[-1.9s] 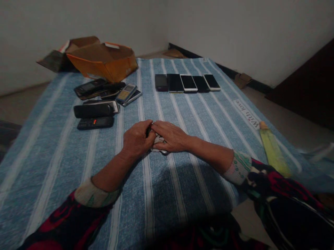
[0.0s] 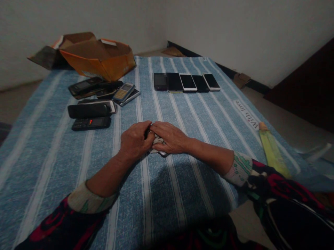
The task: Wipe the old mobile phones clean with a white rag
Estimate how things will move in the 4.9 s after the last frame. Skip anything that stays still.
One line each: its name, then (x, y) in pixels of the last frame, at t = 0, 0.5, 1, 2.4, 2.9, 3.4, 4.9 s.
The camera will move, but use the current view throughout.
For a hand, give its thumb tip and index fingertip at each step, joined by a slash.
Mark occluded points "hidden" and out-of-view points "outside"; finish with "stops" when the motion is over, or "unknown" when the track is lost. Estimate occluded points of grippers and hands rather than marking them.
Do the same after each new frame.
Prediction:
left hand: (151, 132)/(152, 124) (151, 132)/(151, 123) (176, 154)/(194, 136) (177, 147)/(190, 137) (178, 144)/(188, 139) (161, 132)/(161, 122) (163, 154)/(165, 136)
right hand: (151, 147)/(148, 134) (151, 147)/(148, 134) (150, 145)/(149, 141) (155, 147)/(149, 136) unknown

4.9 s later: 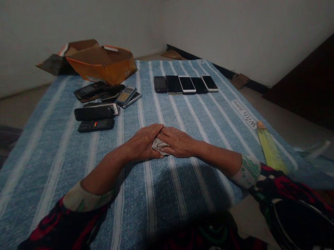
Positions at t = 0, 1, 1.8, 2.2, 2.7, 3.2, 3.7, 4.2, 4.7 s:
white rag: (159, 145) (155, 142) (150, 140) (153, 140) (148, 140) (151, 141) (156, 130) (155, 127) (150, 132)
small black mobile phone: hidden (151, 138) (142, 134) (143, 134) (140, 134) (141, 135) (140, 132) (149, 132) hidden
left hand: (164, 153)/(166, 136) (161, 149)/(161, 129) (147, 140)/(148, 123) (144, 143)/(148, 124) (145, 142)/(148, 125) (143, 143)/(148, 127) (147, 133)/(149, 131) (143, 127)/(146, 133) (144, 126)/(147, 134)
right hand: (159, 152)/(156, 142) (157, 146)/(150, 135) (150, 142)/(147, 130) (153, 144)/(149, 131) (149, 144)/(145, 131) (153, 144)/(147, 131) (157, 132)/(150, 129) (159, 127)/(150, 121) (154, 134)/(148, 129)

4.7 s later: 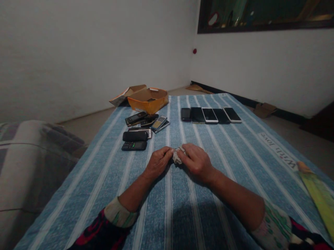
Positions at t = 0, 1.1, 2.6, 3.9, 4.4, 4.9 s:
white rag: (178, 156) (176, 160) (176, 163) (178, 161) (175, 162) (174, 160)
small black mobile phone: hidden (170, 156) (172, 156) (173, 158) (184, 151) (182, 150)
left hand: (174, 150)/(175, 157) (169, 154)/(172, 157) (169, 154)/(172, 157) (175, 165)/(174, 153) (174, 165)/(174, 154) (172, 164)/(174, 152)
right hand: (182, 158)/(176, 153) (177, 163)/(175, 152) (181, 164)/(175, 155) (181, 162)/(173, 157) (180, 162)/(171, 155) (177, 163)/(170, 156)

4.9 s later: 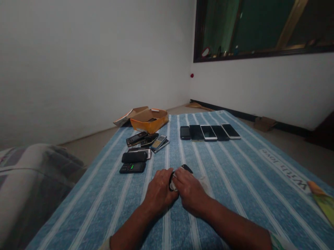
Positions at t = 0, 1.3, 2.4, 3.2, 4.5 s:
white rag: (175, 183) hidden (197, 180) stops
small black mobile phone: (184, 171) (176, 174) (195, 152) (197, 132) (193, 130)
left hand: (174, 187)/(175, 174) (172, 183)/(171, 169) (173, 177)/(170, 165) (171, 178)/(173, 170) (170, 177)/(172, 171)
right hand: (179, 186)/(171, 179) (183, 186)/(176, 166) (196, 158)/(198, 149) (197, 135)/(203, 129) (194, 136)/(197, 134)

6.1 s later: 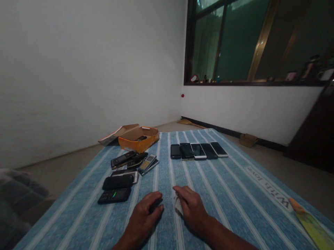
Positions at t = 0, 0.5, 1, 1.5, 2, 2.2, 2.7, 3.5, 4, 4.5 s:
white rag: (178, 204) (175, 203) (173, 209) (171, 204) (171, 206) (172, 207) (172, 211) (172, 213) (177, 208) (178, 211)
yellow spray bottle: (312, 227) (312, 227) (312, 227) (312, 227) (312, 227) (312, 227) (312, 227) (312, 227) (312, 227) outside
left hand: (162, 206)/(164, 198) (173, 214)/(173, 198) (168, 207)/(170, 211) (168, 205)/(166, 199) (171, 207)/(172, 204) (169, 207)/(170, 205) (167, 209)/(165, 208) (168, 212)/(169, 213) (164, 203)/(164, 198) (168, 205)/(167, 198)
right hand: (183, 198)/(171, 190) (175, 205)/(169, 191) (171, 213)/(162, 205) (175, 210)/(166, 194) (172, 212)/(166, 194) (171, 211)/(168, 193) (167, 214)/(165, 205) (173, 213)/(168, 207) (226, 196)/(220, 189) (295, 207)/(295, 202)

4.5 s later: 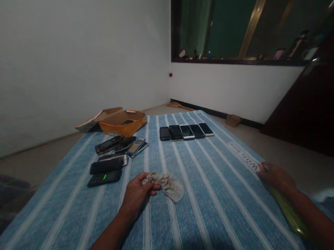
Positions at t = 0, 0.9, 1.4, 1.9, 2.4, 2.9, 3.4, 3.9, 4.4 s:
white rag: (167, 185) (174, 178) (174, 178) (167, 163) (162, 165) (165, 168) (167, 170) (171, 176) (179, 176)
yellow spray bottle: (286, 207) (223, 177) (219, 180) hidden (191, 231) (197, 229) (202, 225) (257, 187) (269, 185)
left hand: (158, 181)/(156, 176) (165, 174)/(165, 171) (166, 174)/(166, 170) (165, 164)/(164, 160) (158, 165)/(157, 162) (161, 166)/(161, 165) (163, 166)/(162, 167) (162, 169)/(161, 169) (171, 168)/(172, 168)
right hand: (260, 170)/(260, 167) (222, 153)/(216, 140) (211, 147)/(212, 136) (181, 171)/(175, 161) (177, 169)/(170, 163) (178, 165)/(172, 159) (178, 165)/(172, 160) (238, 147)/(238, 145) (254, 159)/(256, 162)

